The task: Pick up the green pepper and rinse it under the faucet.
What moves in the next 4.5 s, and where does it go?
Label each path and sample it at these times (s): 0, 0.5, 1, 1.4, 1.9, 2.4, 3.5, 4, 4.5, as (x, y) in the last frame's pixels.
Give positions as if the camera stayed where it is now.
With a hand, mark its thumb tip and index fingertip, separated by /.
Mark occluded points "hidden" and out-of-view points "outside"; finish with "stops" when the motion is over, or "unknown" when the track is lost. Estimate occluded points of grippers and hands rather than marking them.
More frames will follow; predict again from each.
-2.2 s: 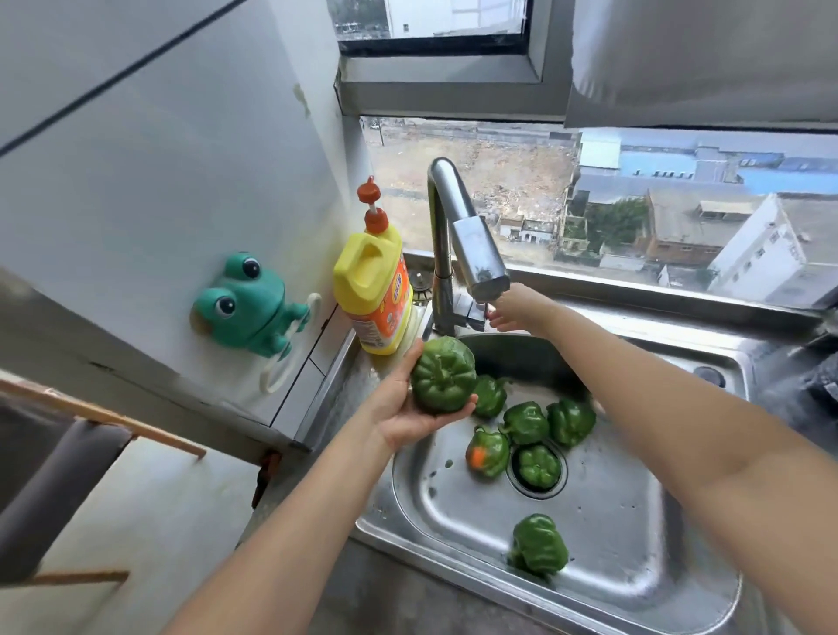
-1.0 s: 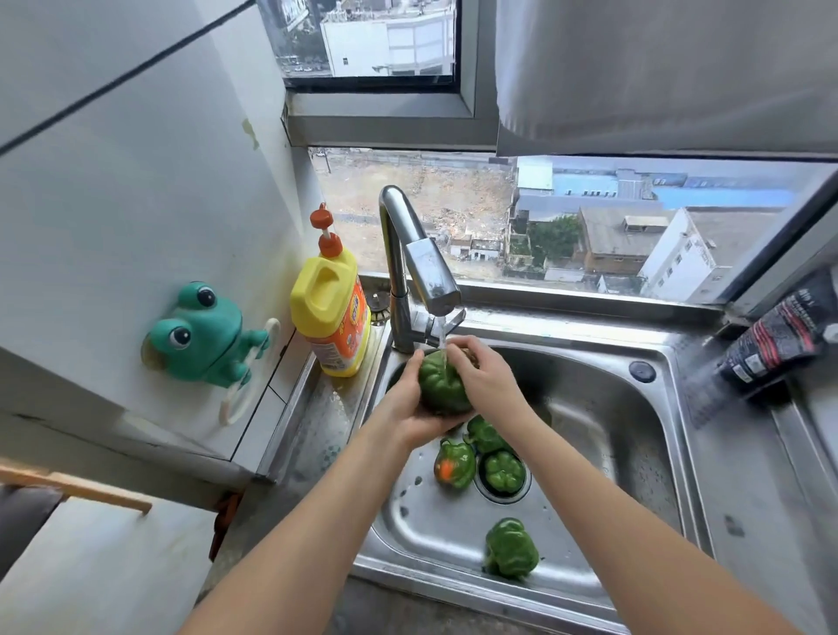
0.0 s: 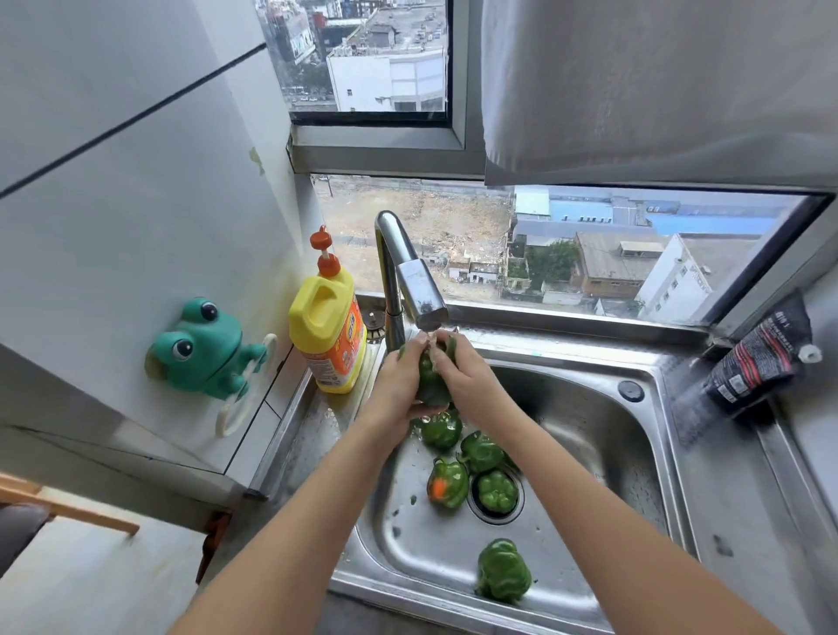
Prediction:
green bell pepper: (435, 372) (427, 353) (424, 368) (443, 363) (431, 368) (451, 368) (447, 355) (450, 364) (445, 347)
left hand: (420, 338)/(439, 352) (431, 336)/(431, 346) (415, 333)/(435, 347) (457, 348)/(435, 335) (429, 334)/(447, 356) (426, 335)/(436, 334) (418, 327)/(447, 341) (431, 336)/(452, 339) (455, 326)/(432, 322)
right hand: (427, 354)/(420, 344) (447, 324)/(435, 332) (433, 356)/(423, 333) (442, 322)/(426, 346) (418, 359)/(429, 351) (447, 332)/(435, 347) (454, 315)/(446, 325) (453, 333)/(444, 338) (446, 304)/(433, 323)

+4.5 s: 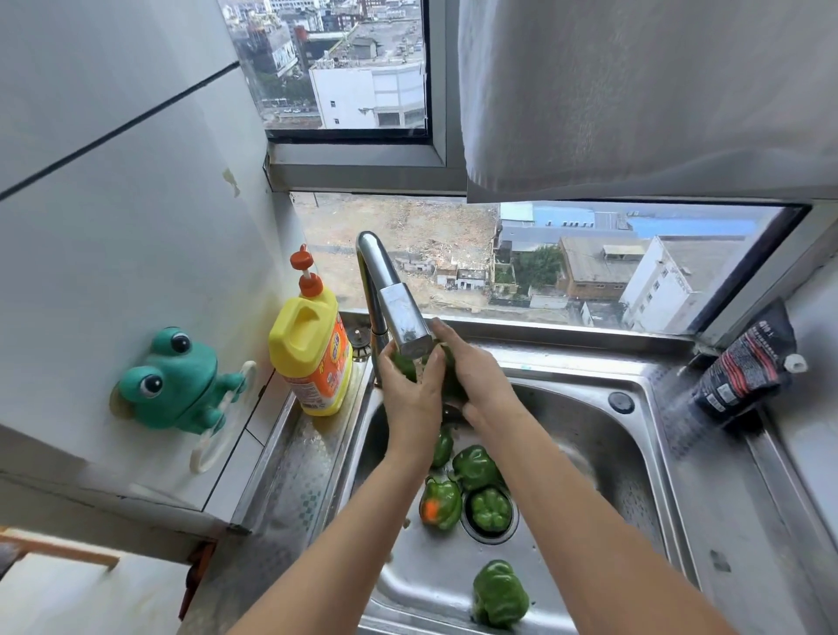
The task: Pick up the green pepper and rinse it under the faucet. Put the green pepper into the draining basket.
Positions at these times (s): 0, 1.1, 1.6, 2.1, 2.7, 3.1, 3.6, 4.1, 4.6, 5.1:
green bell pepper: (432, 371) (426, 434) (410, 429) (400, 408) (401, 400) (392, 404) (463, 445) (602, 505) (622, 627) outside
chrome faucet handle: hidden (433, 365) (413, 363) (415, 355) (428, 365) (412, 367) stops
left hand: (441, 349)/(418, 344) (433, 404)/(444, 426) (429, 440)/(427, 437) (425, 437)/(406, 404) (433, 438)/(402, 387) (429, 449)/(389, 381) (481, 491)/(446, 391) (574, 546)/(593, 406) (524, 557)/(546, 515) outside
right hand: (432, 326)/(419, 345) (430, 369)/(447, 357) (420, 354)/(417, 346) (413, 351)/(417, 323) (422, 363)/(433, 370) (421, 356)/(429, 364) (449, 442)/(447, 417) (557, 508)/(571, 461) (594, 609)/(628, 519) outside

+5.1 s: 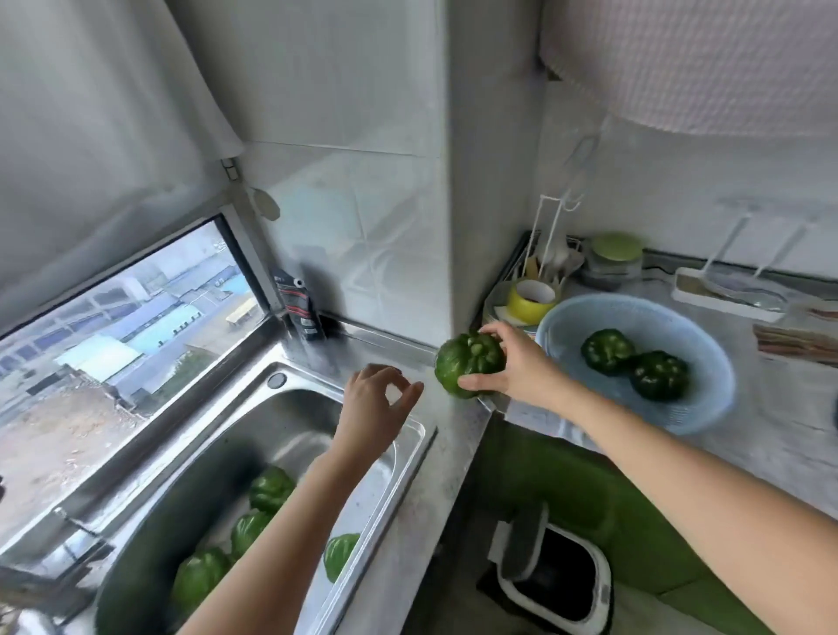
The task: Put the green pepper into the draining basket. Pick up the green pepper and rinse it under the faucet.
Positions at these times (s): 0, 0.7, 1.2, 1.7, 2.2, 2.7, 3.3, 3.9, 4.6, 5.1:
green bell pepper: (469, 363) (683, 395) (689, 394) (691, 355) hidden hidden hidden hidden hidden hidden
green pepper with orange patch: (271, 578) (271, 578) (271, 578) (271, 578) (271, 578) (271, 578) (271, 587) (179, 543) (175, 549) (169, 552)
chrome faucet handle: (85, 539) (85, 539) (85, 539) (85, 539) (85, 539) (85, 539) (85, 539) (85, 539) (102, 527) (101, 510)
left hand: (426, 384)/(419, 393) (584, 398)/(592, 380) (584, 392)/(589, 375) (419, 424)/(412, 458) (225, 613)/(223, 620) outside (192, 634)/outside (148, 547)/(198, 540) (138, 531)/(181, 534) (122, 548)/(169, 531)
right hand: (463, 381)/(484, 335) (676, 424)/(648, 373) (652, 378)/(632, 356) (441, 360)/(481, 366) (293, 502)/(297, 501) (241, 581)/(269, 565) (256, 588)/(282, 555) (187, 555)/(174, 526) (84, 514)/(107, 511) (105, 502)/(116, 514)

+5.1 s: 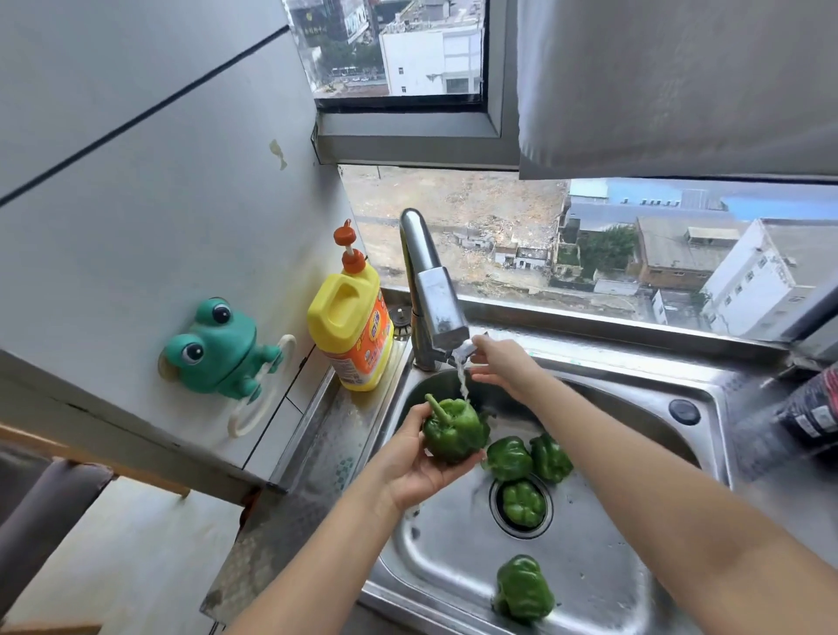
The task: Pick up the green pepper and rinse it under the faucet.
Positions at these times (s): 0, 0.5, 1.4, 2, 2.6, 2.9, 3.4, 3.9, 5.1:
green pepper with orange patch: (453, 429) (460, 419) (444, 385) (462, 370) (474, 375) (492, 389) (469, 376) (468, 377) (476, 398)
left hand: (441, 401)/(467, 420) (446, 393)/(476, 408) (445, 349)/(468, 362) (438, 346)/(464, 343) (474, 360)/(471, 341) (479, 362)/(483, 333) (441, 351)/(471, 355) (446, 355)/(470, 353) (468, 382)/(473, 349)
right hand: (471, 344)/(467, 354) (462, 384)/(450, 399) (456, 372)/(442, 354) (477, 343)/(456, 348) (479, 344)/(459, 355) (494, 348)/(471, 362) (451, 368)/(464, 347) (456, 380)/(452, 355) (458, 363)/(444, 378)

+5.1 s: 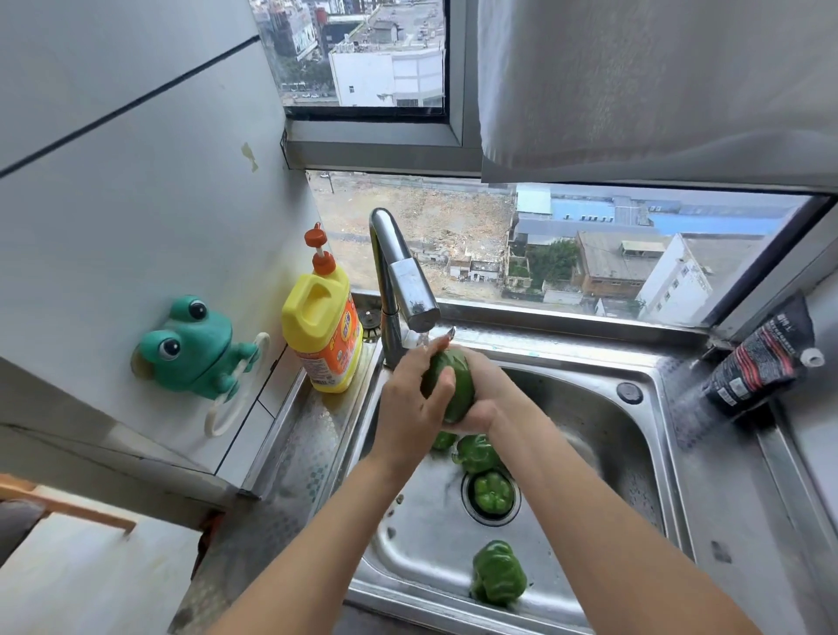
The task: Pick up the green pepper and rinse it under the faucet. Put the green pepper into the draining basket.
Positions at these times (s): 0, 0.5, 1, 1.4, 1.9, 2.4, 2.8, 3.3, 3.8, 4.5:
green pepper with orange patch: (449, 384) (428, 401) (431, 398) (413, 413) (394, 391) (400, 409) (470, 441) (547, 473) (573, 557) hidden
chrome faucet handle: (443, 338) (443, 338) (449, 336) (427, 345) (411, 350) (423, 351) (427, 344) stops
left hand: (443, 366)/(444, 338) (431, 363)/(459, 375) (427, 372)/(456, 390) (430, 405)/(433, 413) (427, 416)/(396, 373) (430, 446)/(401, 380) (485, 478)/(467, 392) (527, 499)/(547, 425) (524, 524)/(528, 480) outside
right hand: (431, 352)/(419, 365) (437, 389)/(425, 345) (435, 344)/(449, 332) (433, 335)/(430, 338) (424, 330)/(423, 320) (426, 356)/(443, 341) (459, 411)/(469, 447) (517, 458)/(525, 452) (562, 584)/(589, 507) outside

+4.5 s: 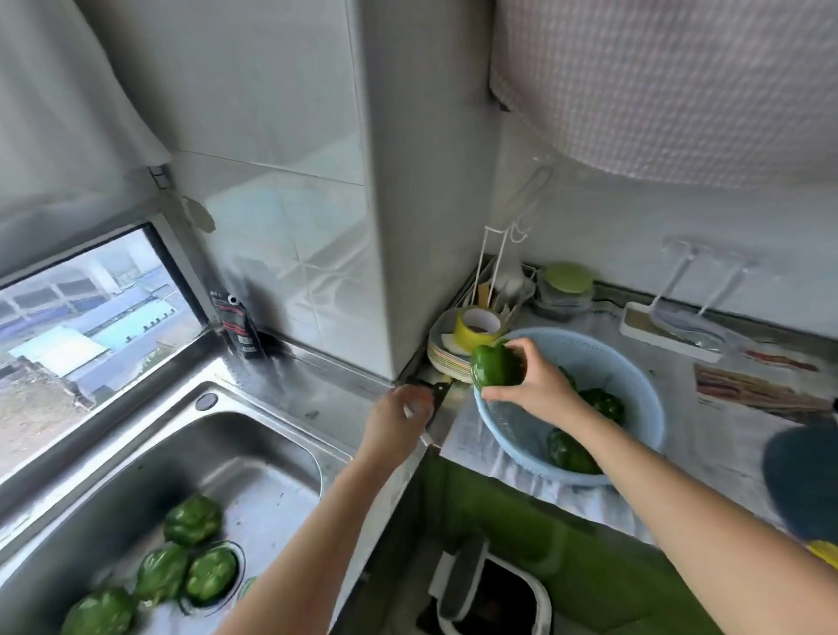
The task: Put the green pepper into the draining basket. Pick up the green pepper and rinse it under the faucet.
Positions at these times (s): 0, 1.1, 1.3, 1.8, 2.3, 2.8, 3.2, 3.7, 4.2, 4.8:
green pepper with orange patch: (496, 368) (533, 423) (533, 423) hidden hidden hidden hidden hidden hidden hidden
green bell pepper: (246, 588) (246, 588) (246, 588) (246, 588) (250, 605) (51, 623) outside outside outside (2, 578)
left hand: (425, 404)/(432, 398) (408, 441)/(406, 421) (292, 504)/(294, 504) outside outside (15, 625)/(96, 581) outside outside outside outside
right hand: (481, 394)/(500, 349) (425, 388)/(424, 387) (317, 442)/(344, 445) (246, 574)/(254, 553) (233, 625)/(235, 593) (26, 600)/(51, 589) outside outside outside outside

